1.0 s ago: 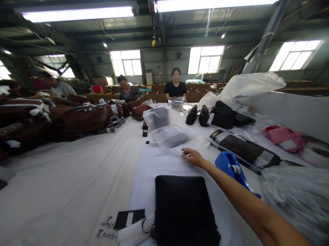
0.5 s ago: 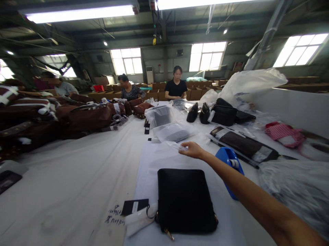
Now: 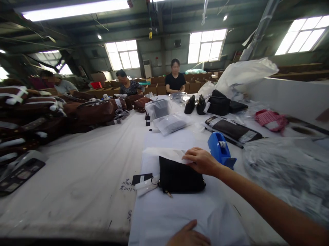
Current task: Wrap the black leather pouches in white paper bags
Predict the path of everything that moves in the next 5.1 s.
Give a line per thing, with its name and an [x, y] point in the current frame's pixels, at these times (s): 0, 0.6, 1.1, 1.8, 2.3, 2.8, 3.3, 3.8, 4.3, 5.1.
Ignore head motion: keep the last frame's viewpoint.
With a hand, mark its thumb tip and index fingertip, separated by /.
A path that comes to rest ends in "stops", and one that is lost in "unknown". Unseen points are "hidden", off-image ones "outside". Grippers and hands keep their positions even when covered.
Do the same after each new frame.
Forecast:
white translucent wrapping paper sheet: [177, 178] [178, 178] [179, 177] [180, 182] [179, 181] [181, 176] [181, 174] stops
left hand: outside [174, 180]/[178, 165] [171, 176]/[177, 173] [173, 180]/[178, 176] [173, 177]/[177, 174] [174, 166]/[176, 172] [170, 174]/[172, 171] [163, 160]/[166, 159] [181, 178]/[186, 173] [177, 175]/[183, 163]
right hand: [188, 162]/[183, 160] [193, 176]/[187, 174] [217, 169]/[207, 166] outside/[198, 238] [205, 208]/[202, 210] [196, 162]/[194, 162] [192, 158]/[190, 159] [191, 158]/[191, 159] [190, 158]/[190, 158] [211, 169]/[207, 164]

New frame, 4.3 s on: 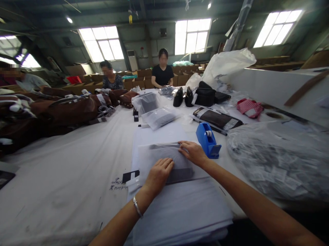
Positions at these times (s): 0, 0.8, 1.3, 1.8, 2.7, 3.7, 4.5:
left hand: [171, 170]/[176, 164] [168, 167]/[173, 155] stops
right hand: [180, 150]/[180, 149] [199, 158]/[195, 153] [214, 138]/[213, 141] [217, 153]/[217, 155] [189, 158]/[191, 157] [214, 138]/[215, 138] [217, 156]/[218, 157]

